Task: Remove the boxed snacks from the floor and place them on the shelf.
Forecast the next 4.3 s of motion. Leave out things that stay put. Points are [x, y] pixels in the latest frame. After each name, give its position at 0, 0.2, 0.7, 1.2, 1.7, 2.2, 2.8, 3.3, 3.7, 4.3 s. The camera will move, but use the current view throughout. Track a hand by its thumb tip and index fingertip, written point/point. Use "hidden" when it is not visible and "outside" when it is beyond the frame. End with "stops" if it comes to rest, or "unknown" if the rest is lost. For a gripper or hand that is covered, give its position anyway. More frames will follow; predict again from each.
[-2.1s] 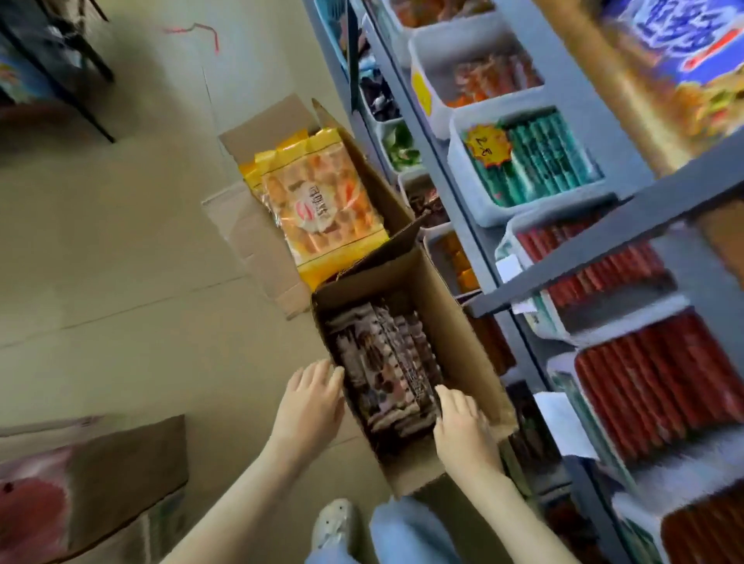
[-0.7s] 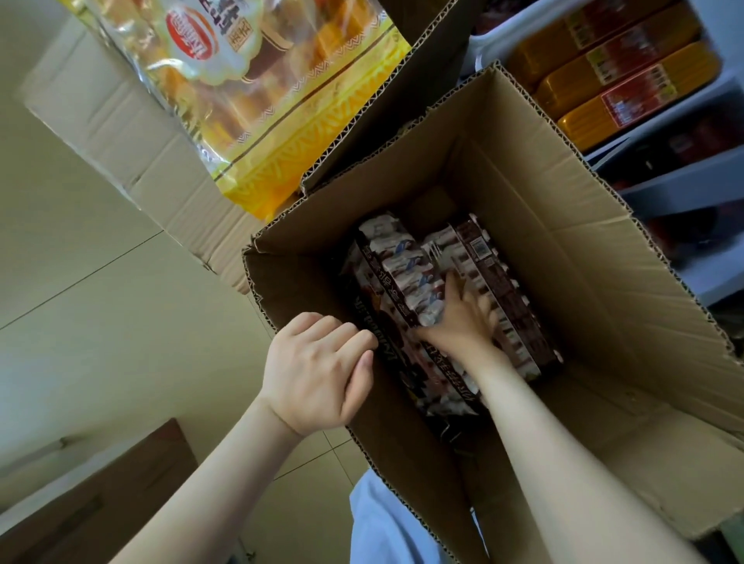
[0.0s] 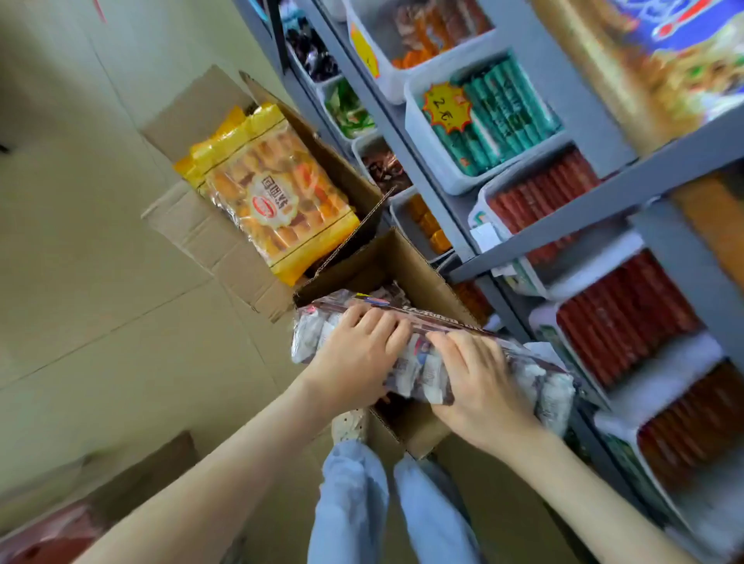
brown chocolate pie multipack: [428, 363] [441, 380] hidden hidden hidden hidden hidden hidden hidden hidden
left hand: [382, 383]/[395, 322] [393, 415]/[402, 339] unknown
right hand: [431, 397]/[430, 333] [465, 427]/[475, 341] unknown

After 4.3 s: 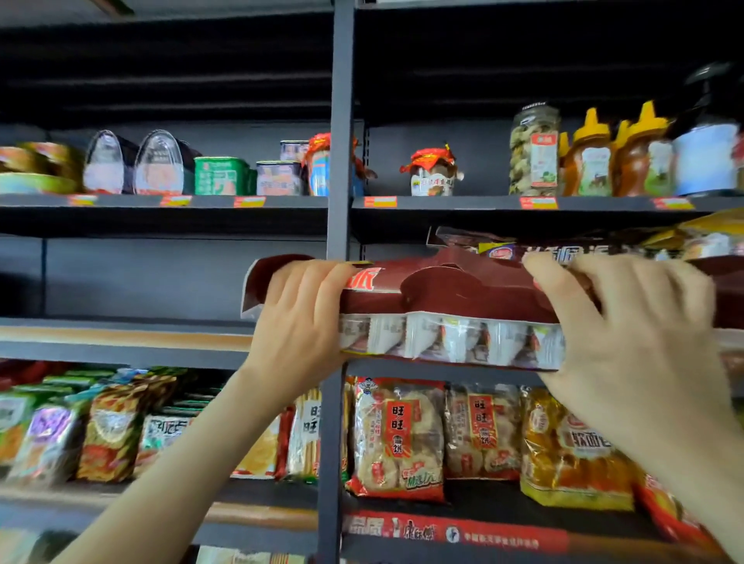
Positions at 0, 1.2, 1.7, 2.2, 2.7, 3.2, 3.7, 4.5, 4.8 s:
brown chocolate pie multipack: [477, 312] [76, 266] [109, 268] [206, 278] [221, 279] [264, 282] [269, 280] [325, 283] [316, 283]
left hand: [366, 311]/[342, 262] [101, 276]/[84, 216] [120, 289]/[110, 245] [226, 268]/[222, 232] [185, 310]/[221, 264] [247, 305]/[272, 265] [243, 282]/[252, 249] [297, 261]/[317, 243] [285, 267]/[304, 247]
right hand: [553, 306]/[549, 258] [213, 287]/[181, 234] unknown

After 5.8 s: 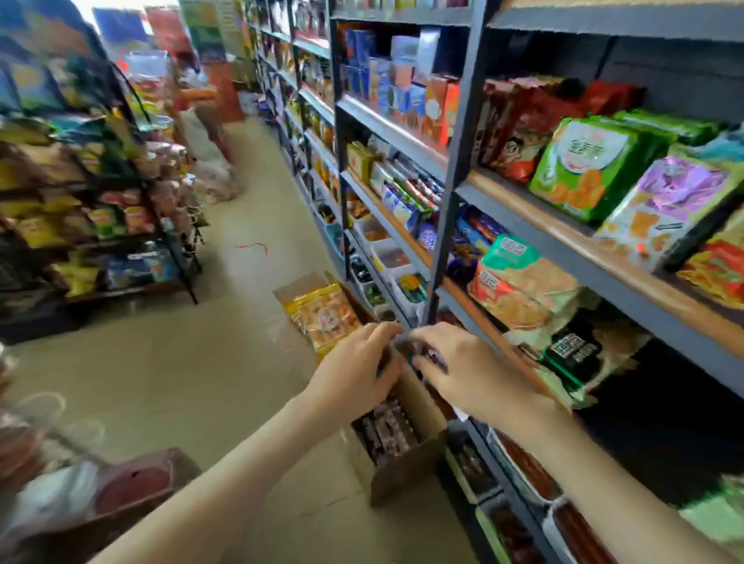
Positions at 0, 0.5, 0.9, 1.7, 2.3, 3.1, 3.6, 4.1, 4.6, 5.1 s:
brown chocolate pie multipack: [386, 430] [386, 430] [386, 430] [383, 446] [395, 425] [361, 364] [478, 248] hidden hidden hidden
left hand: [402, 357]/[404, 330] [315, 385]/[316, 375] [336, 382]/[337, 371] [342, 390]/[339, 391] [347, 398]/[346, 385] [369, 384]/[372, 339] [475, 247]/[513, 165] unknown
right hand: [415, 353]/[403, 331] [354, 379]/[349, 368] [374, 385]/[373, 366] [366, 420]/[363, 406] [382, 426]/[378, 410] [393, 374]/[409, 310] [595, 311]/[625, 185] unknown

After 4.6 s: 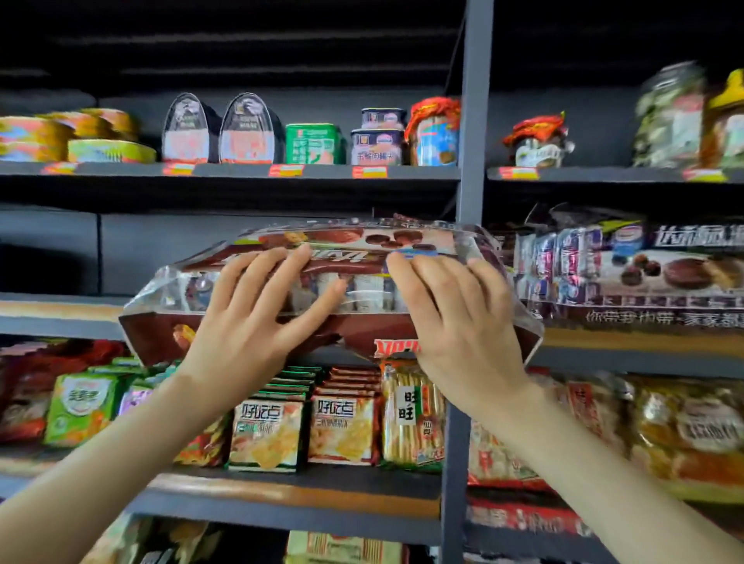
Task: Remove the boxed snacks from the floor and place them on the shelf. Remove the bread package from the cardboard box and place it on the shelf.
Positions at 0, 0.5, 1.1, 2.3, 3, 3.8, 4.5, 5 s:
brown chocolate pie multipack: [343, 291] [279, 263] [325, 266] [408, 265] [413, 261] hidden hidden hidden
left hand: [289, 301]/[329, 266] [260, 275]/[298, 236] [322, 255]/[337, 222] [379, 287]/[402, 246] [356, 272]/[358, 242] unknown
right hand: [429, 285]/[406, 246] [376, 279]/[341, 219] [366, 261]/[354, 209] [400, 289]/[418, 225] [357, 273]/[364, 244] unknown

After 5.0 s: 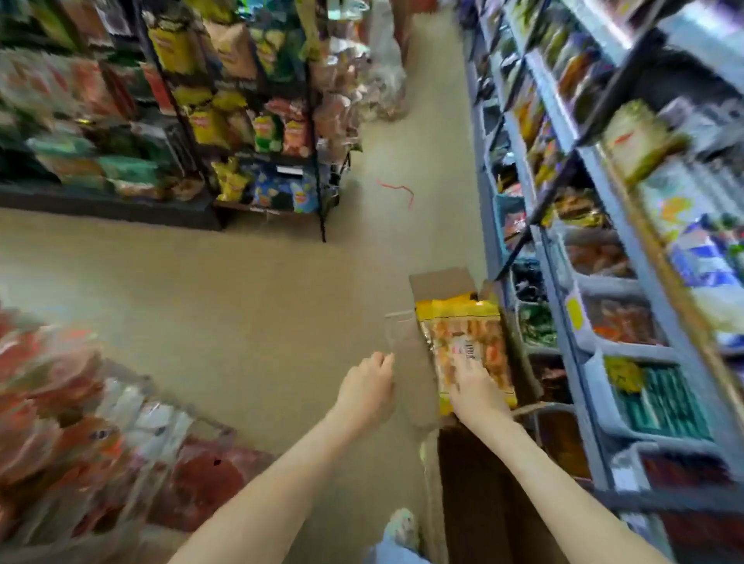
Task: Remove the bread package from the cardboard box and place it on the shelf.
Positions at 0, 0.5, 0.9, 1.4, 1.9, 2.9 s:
yellow bag of soft bread: [467, 352] [467, 352] [468, 352] [470, 344] [517, 265] hidden
left hand: [386, 385]/[388, 366] [451, 323]/[447, 304] [461, 341]/[437, 319] [477, 336]/[457, 302] [523, 294]/[549, 252] unknown
right hand: [455, 381]/[455, 349] [486, 349]/[510, 335] [471, 352]/[503, 330] [472, 342]/[503, 317] [584, 279]/[576, 248] unknown

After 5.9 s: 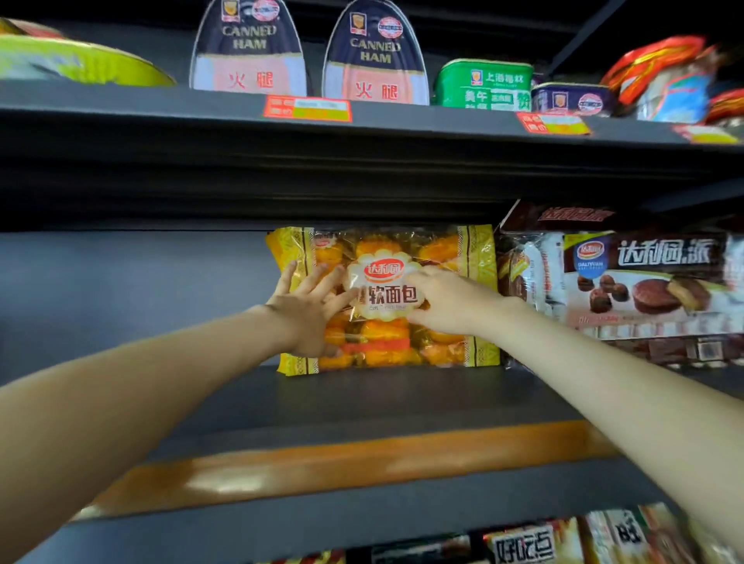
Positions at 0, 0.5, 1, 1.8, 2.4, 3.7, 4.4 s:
yellow bag of soft bread: [386, 299] [358, 376] hidden hidden hidden hidden hidden
left hand: [348, 348]/[357, 284] outside unknown
right hand: [402, 313]/[397, 272] outside unknown

